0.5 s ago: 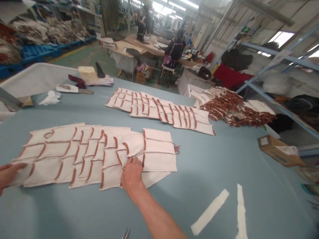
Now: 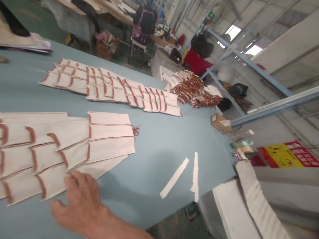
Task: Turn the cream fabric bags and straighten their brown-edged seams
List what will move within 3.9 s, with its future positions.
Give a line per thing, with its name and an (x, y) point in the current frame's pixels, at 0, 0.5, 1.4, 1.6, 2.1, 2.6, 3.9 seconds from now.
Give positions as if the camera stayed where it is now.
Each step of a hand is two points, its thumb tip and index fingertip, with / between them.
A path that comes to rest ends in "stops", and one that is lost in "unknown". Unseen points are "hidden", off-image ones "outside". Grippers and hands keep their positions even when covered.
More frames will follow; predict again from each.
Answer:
bundle of white fabric strips: (175, 177) (175, 177) (174, 176) (171, 182) (163, 201) (167, 218) (170, 204)
right hand: (54, 202)/(65, 184) (179, 185)/(177, 183) (172, 180)/(168, 186) (168, 180)/(164, 184) (157, 181)/(155, 184) unknown

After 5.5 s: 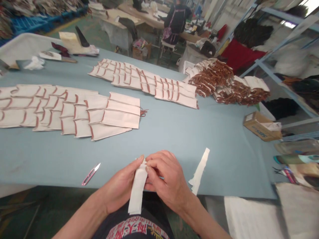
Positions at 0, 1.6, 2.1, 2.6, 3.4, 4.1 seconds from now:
bundle of white fabric strips: (139, 186) hidden hidden (116, 177) (121, 179) (114, 192)
single white fabric strip: hidden hidden (177, 101) (162, 138) (161, 145) (161, 145)

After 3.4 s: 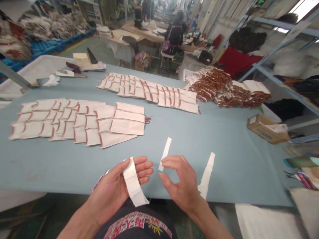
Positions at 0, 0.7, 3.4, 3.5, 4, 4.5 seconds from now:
bundle of white fabric strips: (134, 183) (129, 193) hidden (122, 174) (125, 181) (127, 198)
left hand: (134, 160)/(145, 161) (137, 166)/(142, 180) unknown
right hand: (163, 168)/(163, 164) (136, 176)/(131, 185) (145, 160)/(145, 155) (145, 160)/(146, 155) (154, 164)/(151, 160) (133, 179)/(130, 189)

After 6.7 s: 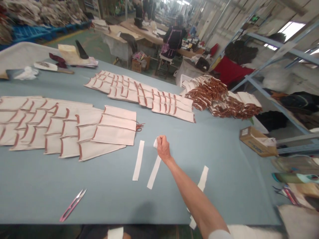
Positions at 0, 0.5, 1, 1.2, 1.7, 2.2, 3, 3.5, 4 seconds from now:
bundle of white fabric strips: hidden hidden (91, 231) (92, 230) outside outside outside outside outside
single white fabric strip: (156, 142) (152, 152) (150, 159) stops
right hand: (154, 139)/(156, 136) (145, 166)/(146, 161) (145, 171)/(146, 167) (151, 170)/(147, 168) outside outside (123, 221)/(119, 233) (122, 216)/(116, 227) (136, 190)/(134, 201)

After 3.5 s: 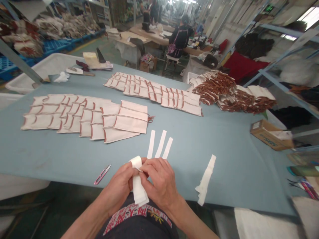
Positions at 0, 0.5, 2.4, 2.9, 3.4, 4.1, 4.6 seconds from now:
bundle of white fabric strips: (139, 182) (137, 185) hidden hidden (89, 177) (142, 158) (142, 158)
single white fabric strip: hidden (145, 157) (143, 109) (147, 145) (153, 140) (158, 136) (161, 112)
left hand: (143, 172)/(148, 163) (146, 173)/(149, 172) unknown
right hand: (144, 169)/(141, 174) (154, 153)/(152, 161) (141, 102)/(144, 106) (130, 158)/(131, 154) (153, 136)/(157, 133) (164, 131)/(165, 131) (168, 102)/(168, 111)

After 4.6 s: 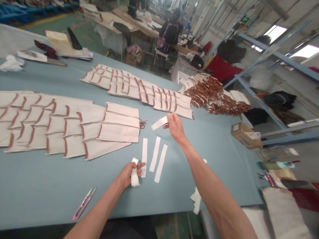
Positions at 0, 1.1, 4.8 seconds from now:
bundle of white fabric strips: (135, 172) outside hidden
single white fabric strip: (159, 123) (129, 169) (129, 169)
left hand: (139, 158)/(141, 159) (65, 222)/(75, 214) unknown
right hand: (167, 112)/(166, 120) (134, 172)/(131, 173) (95, 124)/(106, 121)

